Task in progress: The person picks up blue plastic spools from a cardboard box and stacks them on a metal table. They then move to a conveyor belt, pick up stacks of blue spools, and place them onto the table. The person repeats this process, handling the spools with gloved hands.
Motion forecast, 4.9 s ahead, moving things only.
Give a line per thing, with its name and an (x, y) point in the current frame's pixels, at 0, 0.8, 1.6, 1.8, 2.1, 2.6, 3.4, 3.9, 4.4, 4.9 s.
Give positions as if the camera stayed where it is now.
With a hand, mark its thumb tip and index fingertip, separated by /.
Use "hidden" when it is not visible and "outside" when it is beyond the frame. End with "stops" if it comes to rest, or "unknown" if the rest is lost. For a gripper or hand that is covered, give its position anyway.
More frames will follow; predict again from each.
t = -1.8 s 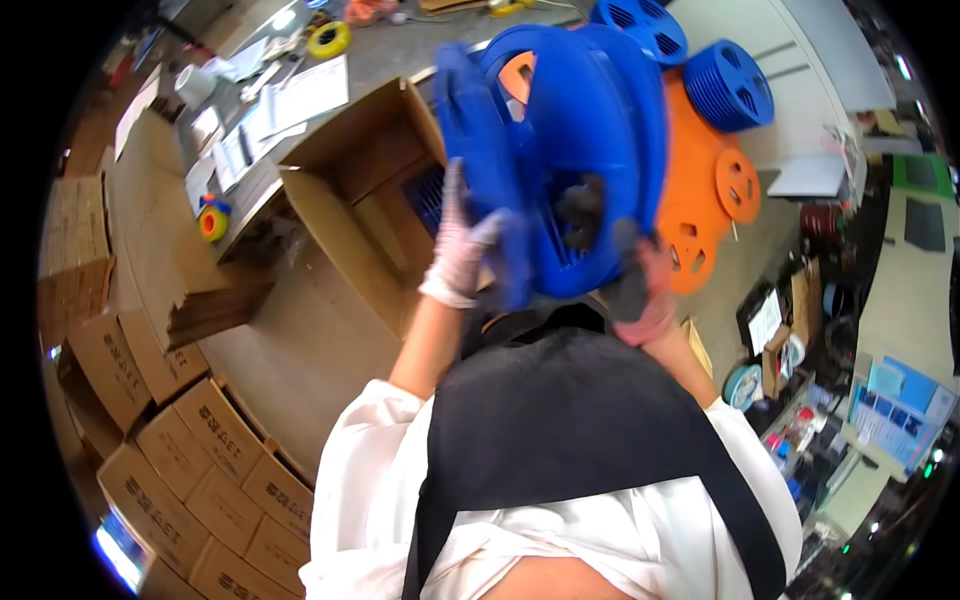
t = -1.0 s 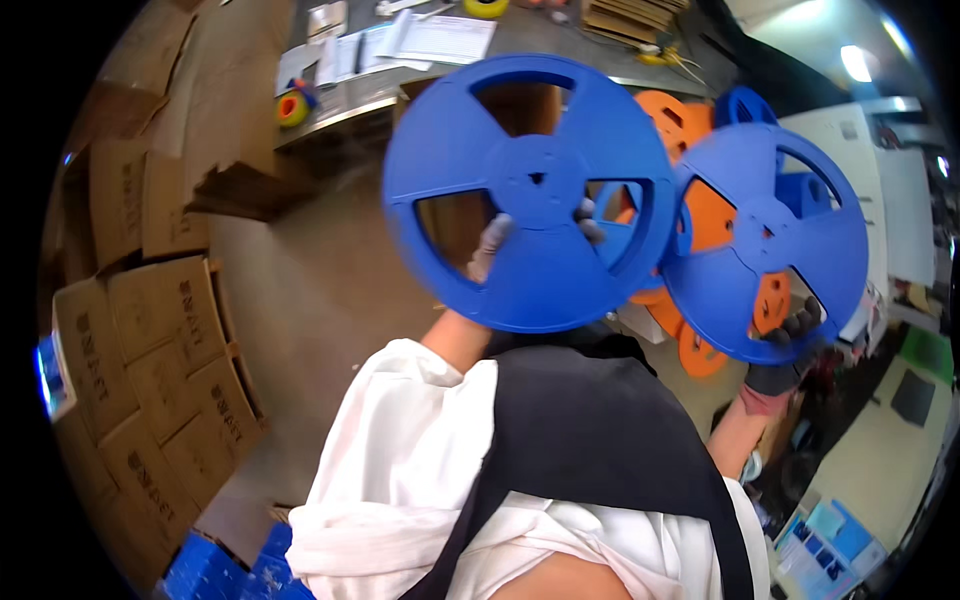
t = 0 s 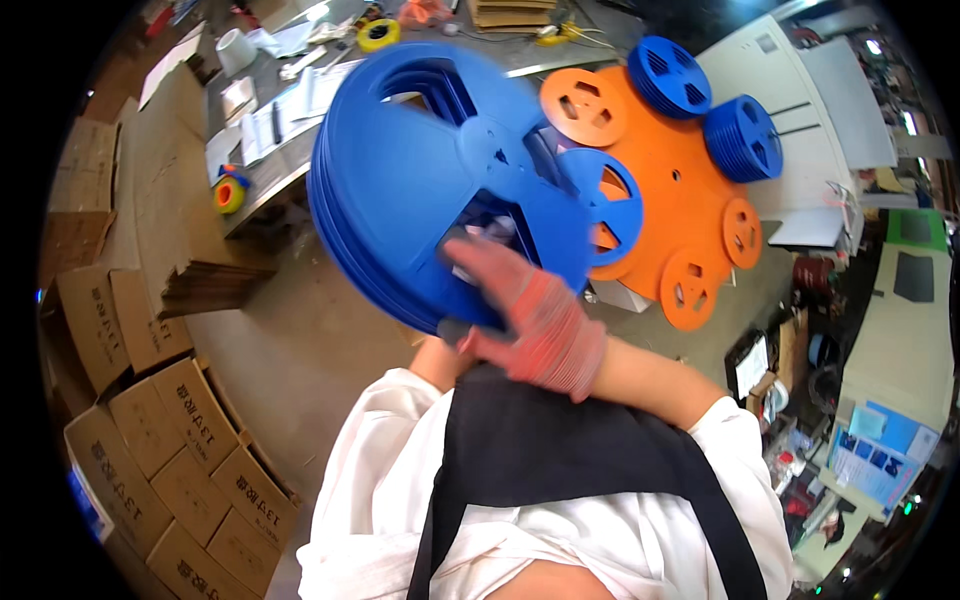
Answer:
stack of large blue spools: (442, 192) (386, 220) (438, 243) (442, 225) stops
large blue spool: (468, 180) (386, 211) hidden hidden hidden hidden hidden hidden hidden hidden
stack of large blue spools: (669, 78) (669, 78) (669, 78) (669, 78) (669, 78) (668, 77) (672, 97) (552, 192) (534, 191) (597, 213)
left hand: (488, 222)/(503, 191) (392, 258)/(435, 199) (441, 248)/(425, 244) (441, 229)/(435, 240) (433, 229)/(438, 241) (442, 319)/(437, 321) (463, 301)/(458, 300) (375, 273)/(374, 262) (436, 279)/(444, 251) (381, 280)/(388, 264)
right hand: (474, 335)/(468, 238) (709, 190)/(670, 143) (581, 265)/(572, 269) (582, 262)/(574, 266) (596, 235)/(586, 237) (629, 68)/(651, 59) (718, 83)/(706, 82) (682, 194)/(650, 177) (641, 176)/(609, 164) (646, 162)/(617, 163)

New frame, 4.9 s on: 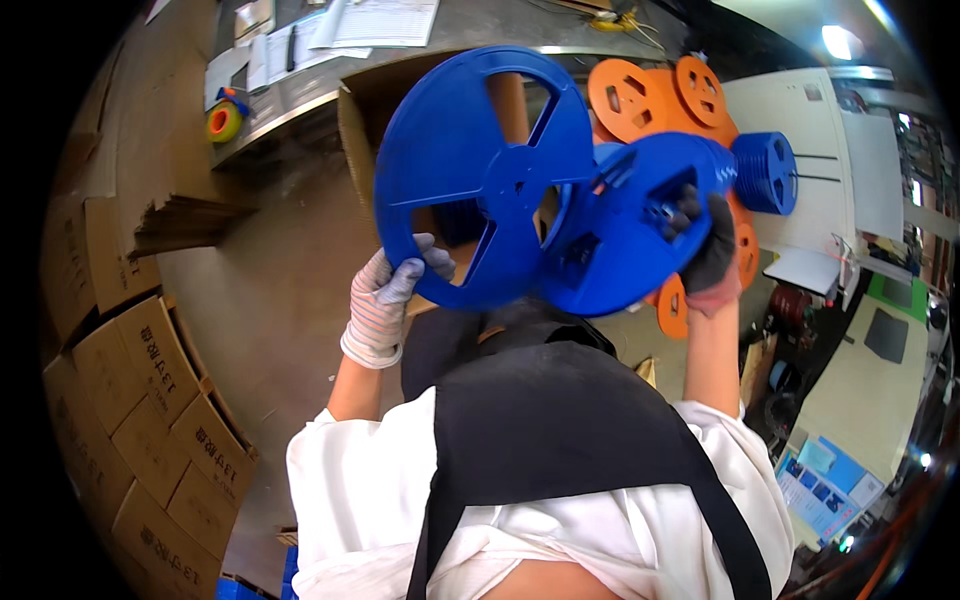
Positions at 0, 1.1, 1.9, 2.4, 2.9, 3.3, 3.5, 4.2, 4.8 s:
stack of large blue spools: (638, 222) (656, 210) (661, 212) (658, 221) (657, 222) (614, 226) (582, 219) (461, 209) (406, 215)
left hand: (421, 261)/(430, 242) (438, 259)/(425, 244) (386, 267)/(395, 248) (339, 292)/(343, 275) (437, 274)/(421, 250) (524, 298)/(533, 274) (530, 316)/(549, 284) (370, 278)/(379, 259) (358, 279)/(362, 261)
right hand: (721, 202)/(692, 192) (776, 268)/(755, 236) (737, 198)/(707, 193) (765, 240)/(741, 232) (773, 263)/(752, 250) (765, 257)/(746, 247) (738, 210)/(707, 203) (737, 241)/(713, 222) (752, 241)/(718, 208)

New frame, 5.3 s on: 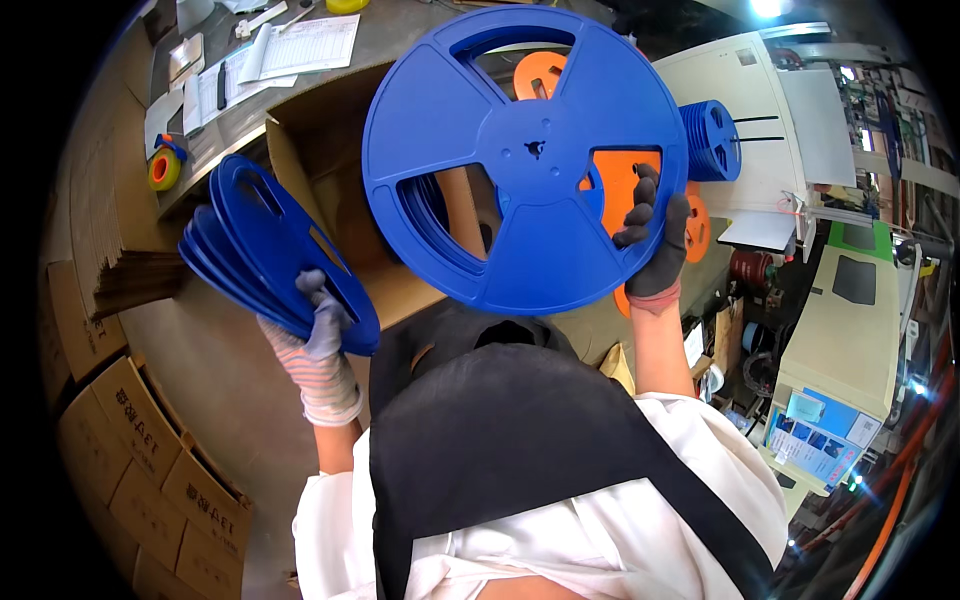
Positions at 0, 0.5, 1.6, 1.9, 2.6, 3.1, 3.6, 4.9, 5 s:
stack of large blue spools: (282, 255) (436, 225) (335, 236) (347, 256) (381, 249) (427, 216) (391, 223) (350, 189) (364, 191)
left hand: (326, 301)/(289, 273) (447, 327)/(443, 283) (277, 339)/(267, 308) (291, 361)/(276, 325) (357, 299)/(339, 261) (375, 286)/(363, 253) (281, 305)/(294, 280) (368, 214)/(343, 209) (377, 215)/(352, 208)
right hand: (688, 202)/(649, 173) (620, 136)/(567, 129) (705, 206)/(676, 179) (738, 221)/(713, 189) (704, 195)/(667, 159) (409, 340)/(392, 255) (583, 225)/(565, 215) (575, 256)/(564, 252) (577, 254)/(568, 249)

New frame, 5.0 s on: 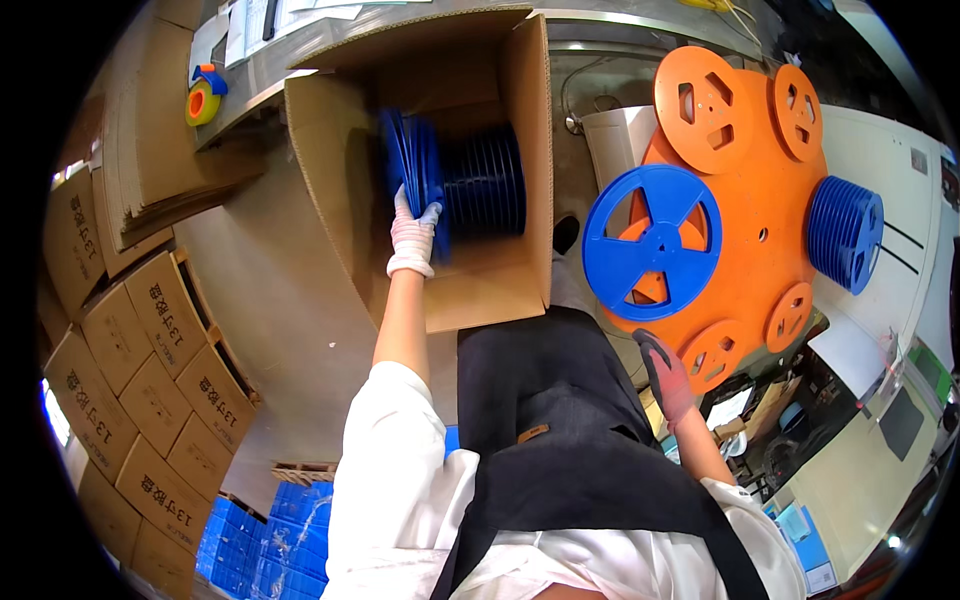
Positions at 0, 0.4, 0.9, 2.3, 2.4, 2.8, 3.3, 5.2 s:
stack of large blue spools: (414, 180) (427, 185) (420, 200) hidden hidden hidden hidden hidden
large blue spool: (653, 243) (653, 243) (648, 254) (589, 567) (586, 566) (577, 571) (593, 533) hidden
yellow woven sack: hidden hidden hidden (590, 508) (590, 508) (577, 501) (590, 499) (614, 519)
left hand: (430, 207)/(402, 190) (431, 204)/(407, 191) (422, 263)/(412, 244) (611, 434)/(616, 425) (610, 464)/(615, 457) (594, 496)/(595, 497) (595, 489)/(593, 483) (607, 505)/(609, 502)
right hand: (651, 350)/(644, 333) (594, 313)/(616, 274) (599, 303)/(627, 267) (554, 569)/(557, 568) (550, 568)/(554, 567) (532, 578)/(540, 576) (569, 529)/(572, 524) (562, 533)/(561, 528)

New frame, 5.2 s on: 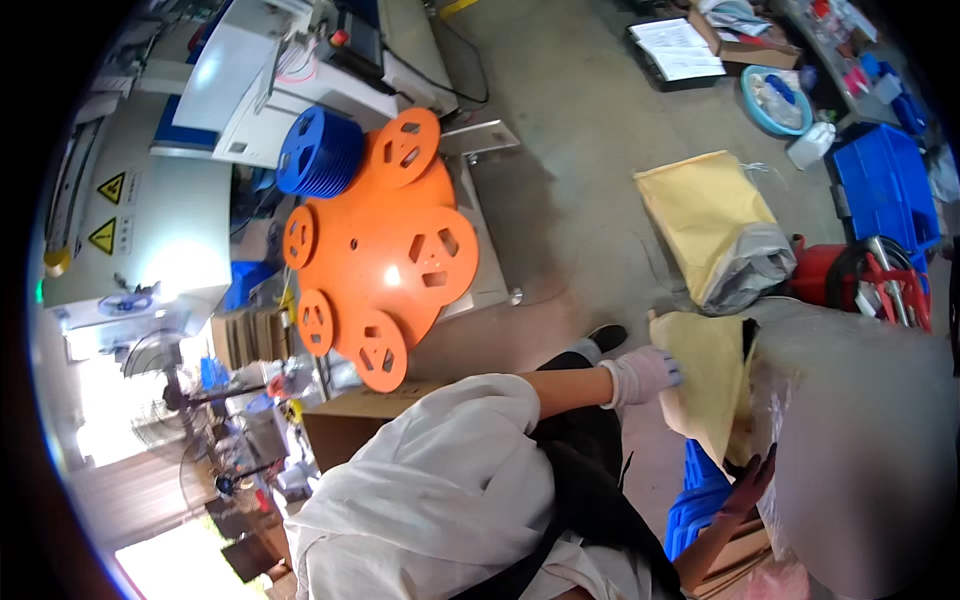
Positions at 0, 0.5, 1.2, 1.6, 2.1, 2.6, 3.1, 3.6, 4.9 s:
yellow woven sack: (705, 382) outside hidden hidden hidden hidden hidden hidden hidden
left hand: (660, 395)/(673, 380) outside outside outside outside outside (344, 590)/(340, 586) (372, 573)/(372, 572) (283, 502)/(286, 501)
right hand: (750, 449)/(761, 435) (568, 487)/(588, 485) (474, 517)/(480, 514) (478, 546)/(478, 541) (438, 562)/(437, 555) (390, 574)/(384, 572) (380, 561)/(375, 557) (325, 545)/(326, 537) (249, 455)/(250, 448)

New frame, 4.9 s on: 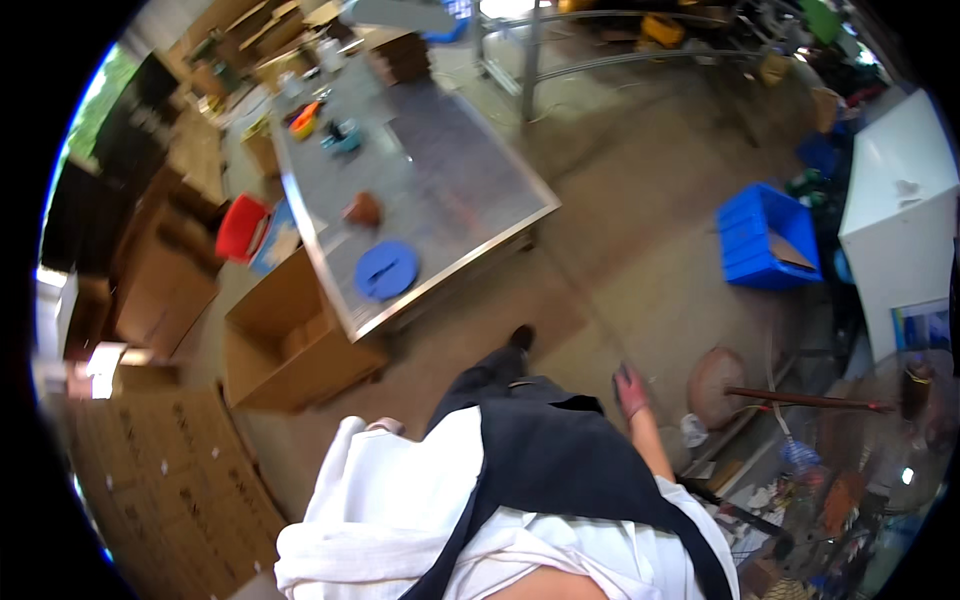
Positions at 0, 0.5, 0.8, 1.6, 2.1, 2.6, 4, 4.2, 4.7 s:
left hand: (397, 433)/(398, 430) (600, 149)/(597, 145) (596, 153)/(594, 154) outside outside outside outside outside outside
right hand: (614, 373)/(622, 361) (680, 332)/(676, 342) (736, 179)/(735, 182) (742, 103)/(741, 104) outside outside outside outside outside

